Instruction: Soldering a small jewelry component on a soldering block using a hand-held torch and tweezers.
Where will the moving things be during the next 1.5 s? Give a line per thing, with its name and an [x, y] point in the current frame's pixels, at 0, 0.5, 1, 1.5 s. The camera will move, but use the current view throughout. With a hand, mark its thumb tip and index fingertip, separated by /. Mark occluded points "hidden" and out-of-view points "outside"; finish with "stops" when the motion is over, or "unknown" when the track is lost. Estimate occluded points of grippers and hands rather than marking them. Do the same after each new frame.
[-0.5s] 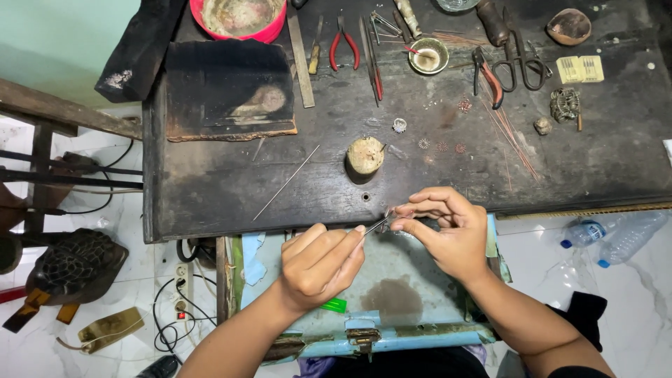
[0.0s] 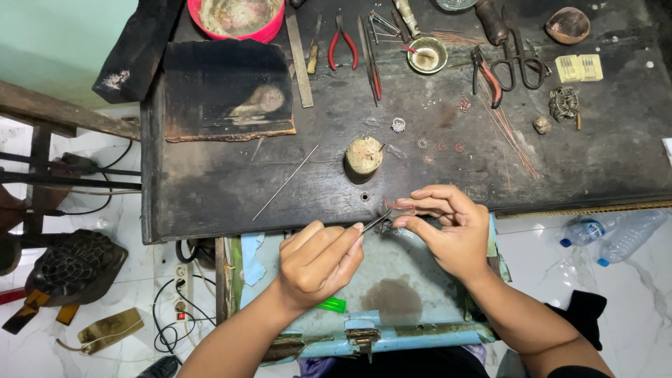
dark metal tweezers: [371, 227] [336, 215] stops
small clear zip bag: [395, 217] [397, 208] [392, 203] [388, 207]
left hand: [356, 231]/[360, 230] [356, 225]/[353, 214] [366, 222]/[365, 221] [360, 221]/[360, 213]
right hand: [394, 220]/[412, 195] [420, 196]/[434, 179] [418, 195]/[433, 178] [411, 206]/[420, 187]

